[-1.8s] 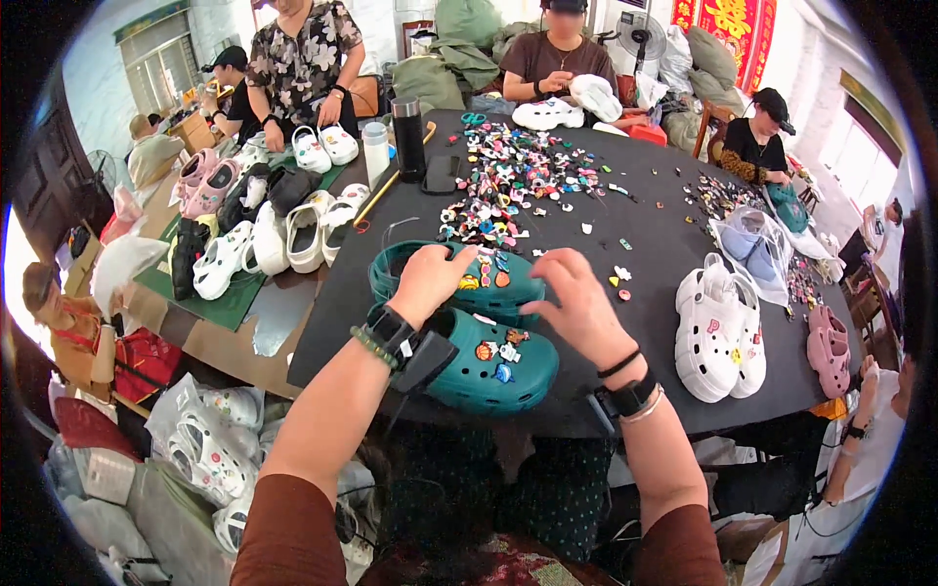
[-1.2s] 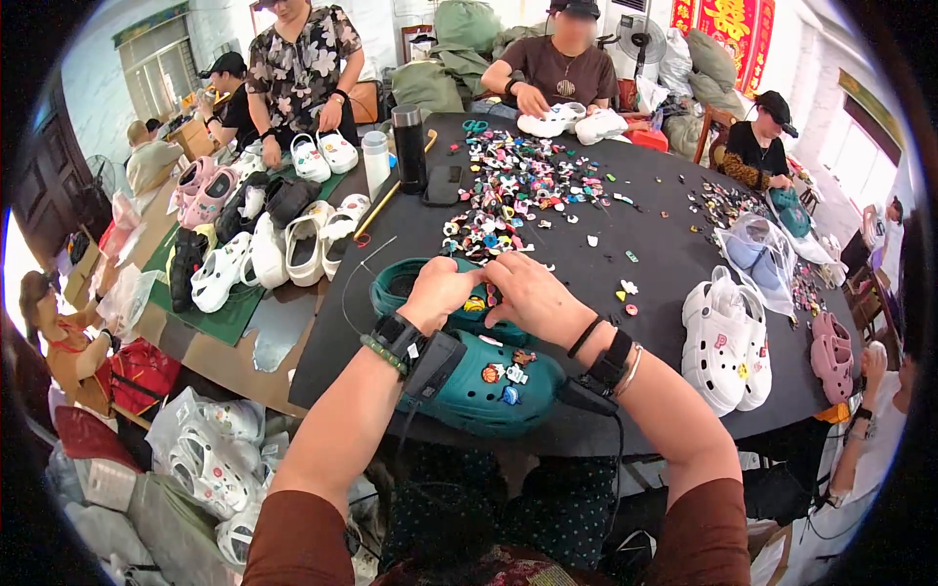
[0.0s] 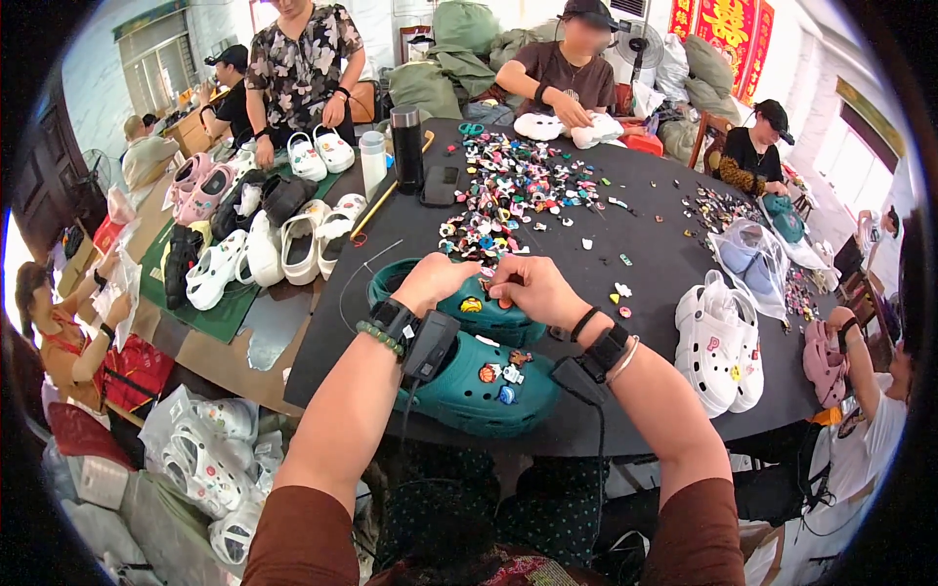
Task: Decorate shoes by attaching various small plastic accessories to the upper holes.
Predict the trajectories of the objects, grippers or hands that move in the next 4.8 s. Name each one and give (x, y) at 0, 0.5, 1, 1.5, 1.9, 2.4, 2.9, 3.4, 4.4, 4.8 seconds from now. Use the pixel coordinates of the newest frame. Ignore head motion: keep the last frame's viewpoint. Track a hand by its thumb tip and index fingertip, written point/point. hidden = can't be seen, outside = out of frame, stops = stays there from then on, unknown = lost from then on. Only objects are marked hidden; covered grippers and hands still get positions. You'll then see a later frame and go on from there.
small pink charm: (487, 281) (492, 276) (492, 276) (494, 278) (505, 268) (517, 257) hidden hidden hidden hidden
left hand: (480, 262)/(452, 290) (467, 283)/(466, 294) (475, 286)/(480, 290) (477, 290)/(481, 294) (481, 287)/(485, 291) (484, 288)/(488, 293) (487, 276)/(472, 297) (479, 262)/(472, 282) (407, 339)/(417, 283) (417, 335)/(403, 318)
right hand: (492, 292)/(500, 293) (567, 281)/(570, 277) (499, 301)/(507, 265) (498, 289)/(503, 275) (500, 281)/(510, 274) (516, 248)/(518, 254) (576, 287)/(584, 289) (600, 375)/(616, 348) stops

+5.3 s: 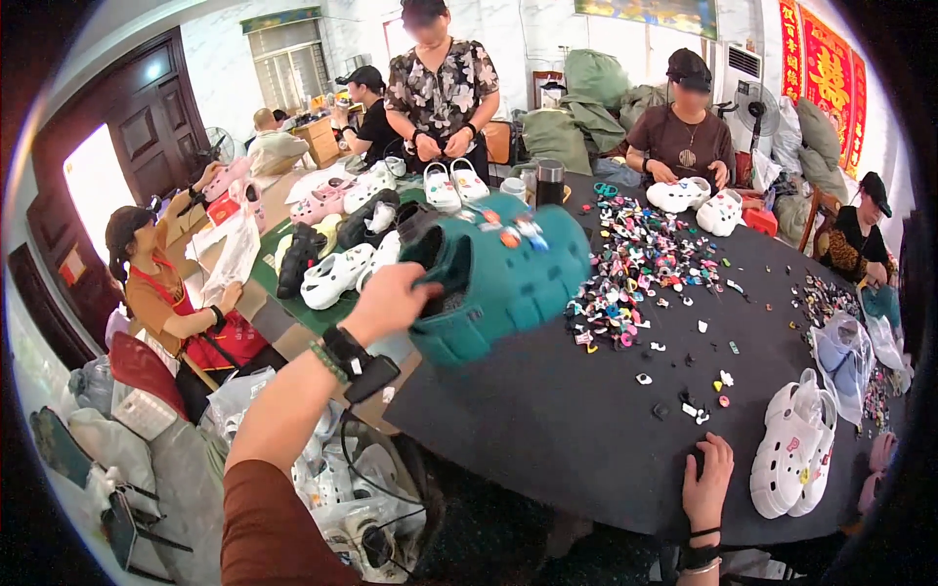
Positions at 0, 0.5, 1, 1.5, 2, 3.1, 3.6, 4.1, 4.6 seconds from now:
pair of teal clogs: (495, 275) (414, 191) (417, 222) stops
pair of white clogs: (793, 447) (793, 447) (793, 447) (793, 447) (790, 449) (801, 446) (591, 412) (561, 417) (562, 417)
left hand: (436, 288)/(417, 288) (395, 185)/(376, 180) (451, 313)/(442, 279) (540, 434)/(542, 399) (541, 430)/(541, 403) (550, 431)/(551, 405) (535, 452)/(543, 422) (562, 398)/(555, 367) (571, 381)/(552, 378)
right hand: (692, 464)/(702, 448) (697, 469)/(705, 455) (690, 463)/(698, 449) (684, 463)/(693, 450) (797, 439)/(817, 420) (794, 447)/(809, 425) (591, 432)/(591, 415) (623, 458)/(647, 412) (555, 495)/(598, 437)

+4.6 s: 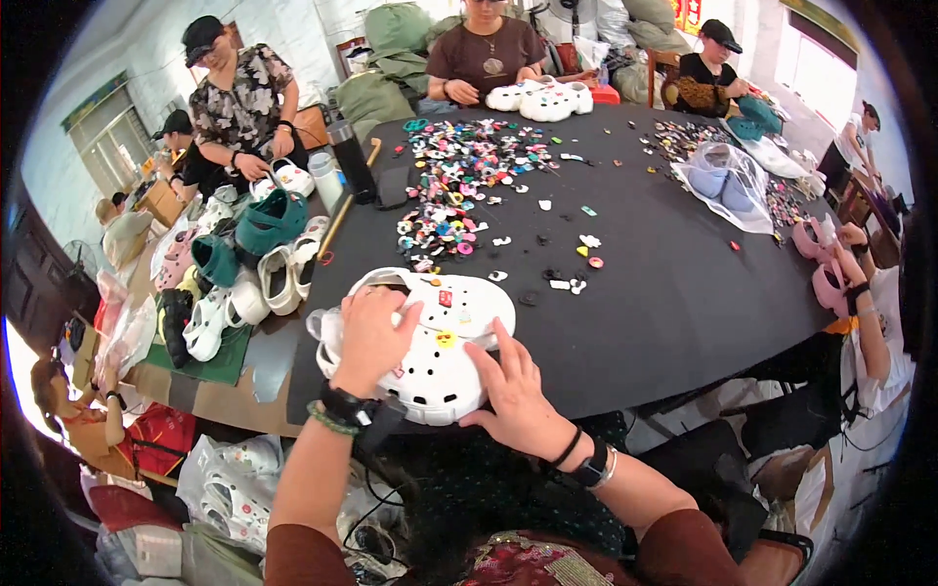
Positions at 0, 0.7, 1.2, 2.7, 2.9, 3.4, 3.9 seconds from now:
left hand: (419, 307)/(402, 312) (414, 306)/(400, 309) (423, 306)/(409, 316) (431, 311)/(421, 323) stops
right hand: (466, 418)/(469, 347) (579, 293)/(591, 281) (577, 295)/(587, 285) (477, 291)/(444, 253) (471, 290)/(444, 256) (472, 288)/(461, 251) (472, 288)/(472, 266)

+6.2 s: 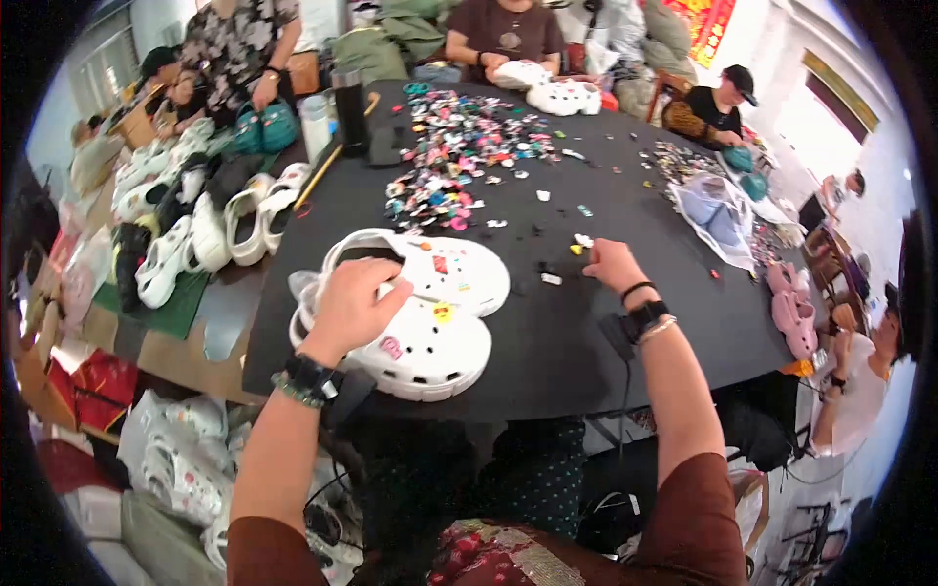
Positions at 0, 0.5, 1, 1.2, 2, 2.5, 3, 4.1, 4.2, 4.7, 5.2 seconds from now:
pair of white clogs: (415, 312) (411, 314) (414, 310) (414, 310) (412, 314) (411, 315) (415, 315) (405, 309) (407, 312) (384, 333) (382, 328)
left hand: (399, 292)/(388, 285) (411, 287)/(400, 282) (416, 288)/(403, 281) (417, 289)/(406, 280) (412, 298)/(405, 285) (414, 287)/(400, 281) (377, 280)/(377, 261) (330, 287)/(341, 275) (331, 287)/(338, 281) (316, 359)/(314, 324) (322, 351)/(311, 329)
right hand: (580, 270)/(587, 264) (478, 321)/(476, 310) (444, 349)/(441, 342) (445, 346)/(444, 329) (440, 347)/(434, 298) (522, 324)/(537, 301) (534, 343)/(538, 336) stops

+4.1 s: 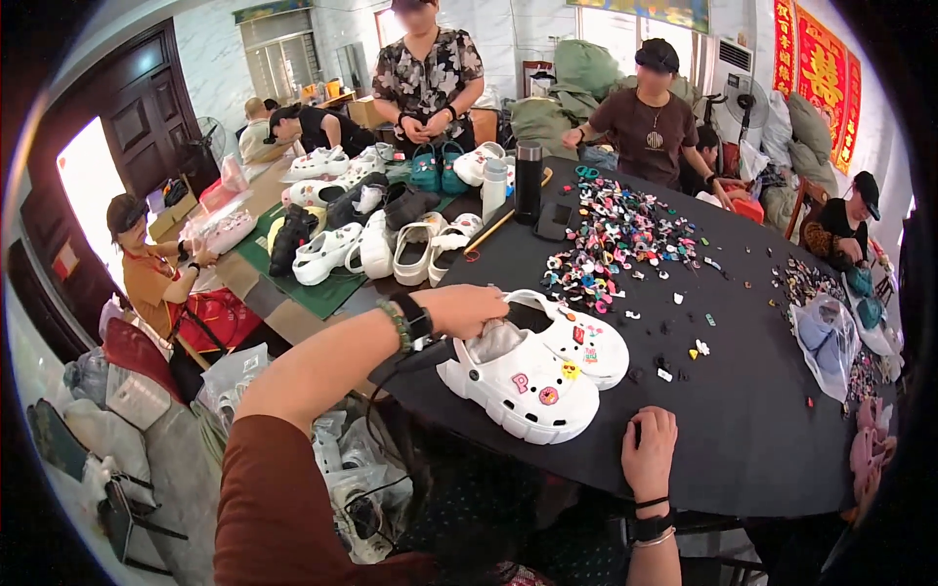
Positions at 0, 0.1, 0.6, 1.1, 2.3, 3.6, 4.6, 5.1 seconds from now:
pair of white clogs: (533, 365) (535, 367) (509, 376) (509, 371) (396, 160) (453, 197) stops
pink clogs in clear plastic bag: hidden hidden hidden hidden (227, 398) (372, 427) (344, 431) (320, 363)
left hand: (477, 326)/(489, 320) (478, 326)/(485, 323) (445, 378)/(455, 350) (451, 374)/(448, 354) (356, 173)/(333, 171) (348, 428)/(328, 424) (477, 374)/(474, 360) (490, 390)/(493, 379)
right hand: (633, 427)/(639, 423) (633, 428)/(639, 423) (632, 426)/(637, 422) (633, 425)/(638, 422) (638, 437)/(643, 431) (649, 426)/(652, 422) (625, 426)/(632, 421) (613, 427)/(619, 421)

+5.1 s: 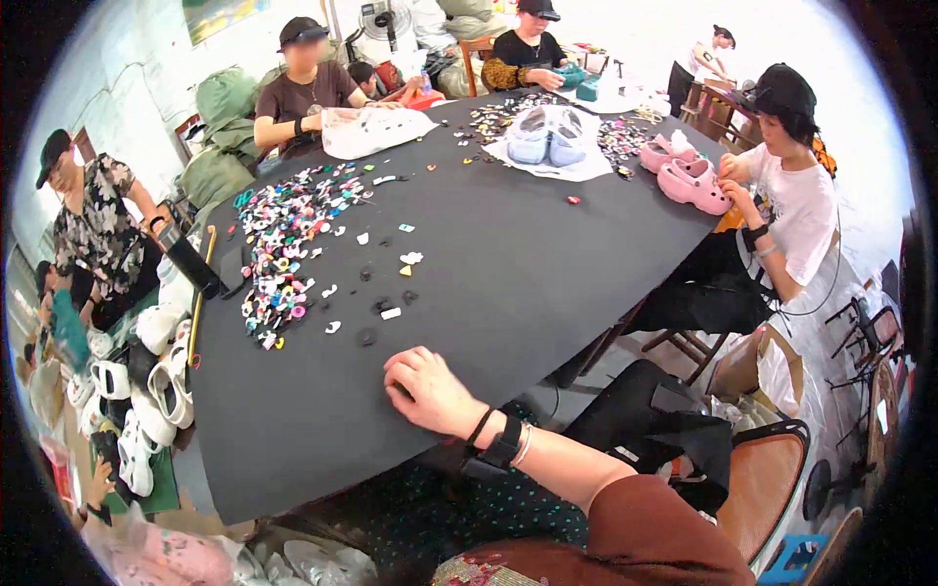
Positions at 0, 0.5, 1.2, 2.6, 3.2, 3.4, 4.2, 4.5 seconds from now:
pink clogs in clear plastic bag: (169, 554) (292, 397) (514, 135) (536, 160) hidden hidden hidden hidden
left hand: (279, 459)/(284, 443) (237, 483)/(261, 458) (380, 417)/(352, 387) (356, 440)/(355, 430) outside outside outside outside
right hand: (390, 394)/(391, 386) (395, 440)/(371, 404) (580, 185)/(562, 176) (438, 343)/(410, 306) (435, 342)/(423, 319) (435, 341)/(426, 317) (435, 358)/(428, 331) (430, 357)/(419, 332)

